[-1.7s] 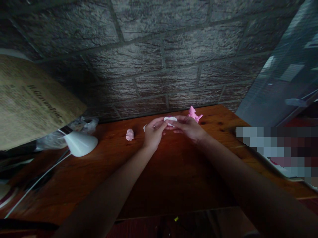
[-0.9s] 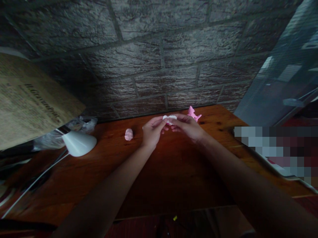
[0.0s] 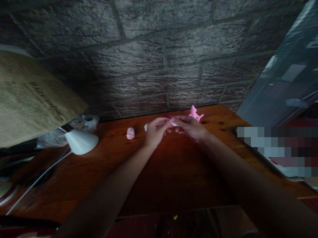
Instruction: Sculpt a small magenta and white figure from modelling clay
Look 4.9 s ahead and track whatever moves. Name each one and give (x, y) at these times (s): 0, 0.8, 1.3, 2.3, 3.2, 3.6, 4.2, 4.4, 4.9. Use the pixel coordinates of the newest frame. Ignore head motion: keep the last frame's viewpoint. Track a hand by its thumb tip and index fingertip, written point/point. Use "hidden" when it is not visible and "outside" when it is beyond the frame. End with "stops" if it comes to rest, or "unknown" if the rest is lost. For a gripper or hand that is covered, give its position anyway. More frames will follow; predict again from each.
flattened white clay strip: (174, 124) (169, 118) (171, 119) (165, 118) (165, 119) (164, 119) (164, 118) (164, 116) (166, 116)
left hand: (173, 120)/(170, 121) (168, 118)/(166, 115) (168, 118)/(167, 118) (168, 118)/(165, 117) (167, 115)/(166, 116) (164, 113)/(165, 116) (169, 117)/(168, 119) stops

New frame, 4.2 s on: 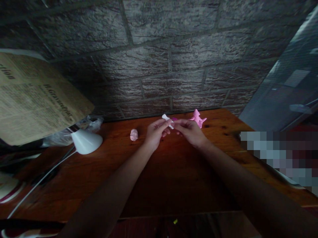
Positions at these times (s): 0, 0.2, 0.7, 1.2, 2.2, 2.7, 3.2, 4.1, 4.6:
right hand: (171, 125)/(169, 126) (171, 124)/(169, 126) (169, 126)/(168, 126) (169, 128)/(167, 127) (169, 128)/(165, 128) (167, 129)/(168, 134) (168, 126)/(170, 133) (174, 117)/(168, 130) (171, 121)/(169, 132)

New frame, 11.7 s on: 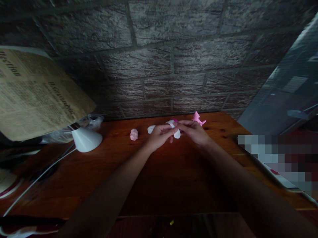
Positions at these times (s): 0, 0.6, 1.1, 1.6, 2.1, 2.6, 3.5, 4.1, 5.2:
left hand: (178, 130)/(176, 136) (179, 129)/(177, 134) (172, 122)/(170, 120) (172, 123)/(167, 122) (173, 124)/(168, 125) (172, 122)/(170, 126) (170, 121)/(169, 123) (170, 120)/(169, 121) (172, 123)/(170, 121)

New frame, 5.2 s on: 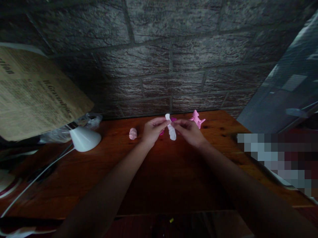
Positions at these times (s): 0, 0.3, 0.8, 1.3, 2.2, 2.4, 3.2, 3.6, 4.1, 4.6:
flattened white clay strip: (170, 127) (172, 127) (171, 126) (170, 127) (177, 131) (176, 131) (175, 128) (176, 128) (175, 127) (176, 124)
left hand: (171, 122)/(169, 119) (173, 123)/(171, 120) (172, 123)/(169, 119) (171, 123)/(169, 119) (180, 133)/(179, 130) (179, 132)/(178, 131) (176, 126)/(175, 128) (177, 127)/(177, 129) (175, 127)/(175, 127) (175, 125)/(176, 126)
right hand: (170, 124)/(169, 128) (171, 123)/(170, 127) (171, 123)/(170, 126) (170, 124)/(170, 127) (176, 119)/(176, 120) (174, 119)/(174, 119) (172, 122)/(172, 125) (172, 123)/(173, 124) stops

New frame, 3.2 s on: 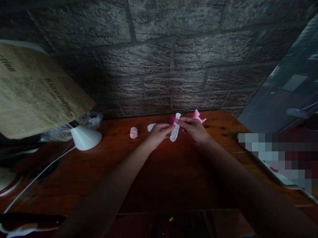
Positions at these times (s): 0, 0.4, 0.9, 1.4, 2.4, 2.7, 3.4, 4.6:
right hand: (173, 121)/(173, 124) (173, 122)/(174, 124) (173, 124)/(174, 123) (174, 121)/(176, 122) (172, 122)/(175, 125) (173, 121)/(175, 125) (174, 119)/(177, 123) (177, 116)/(176, 120)

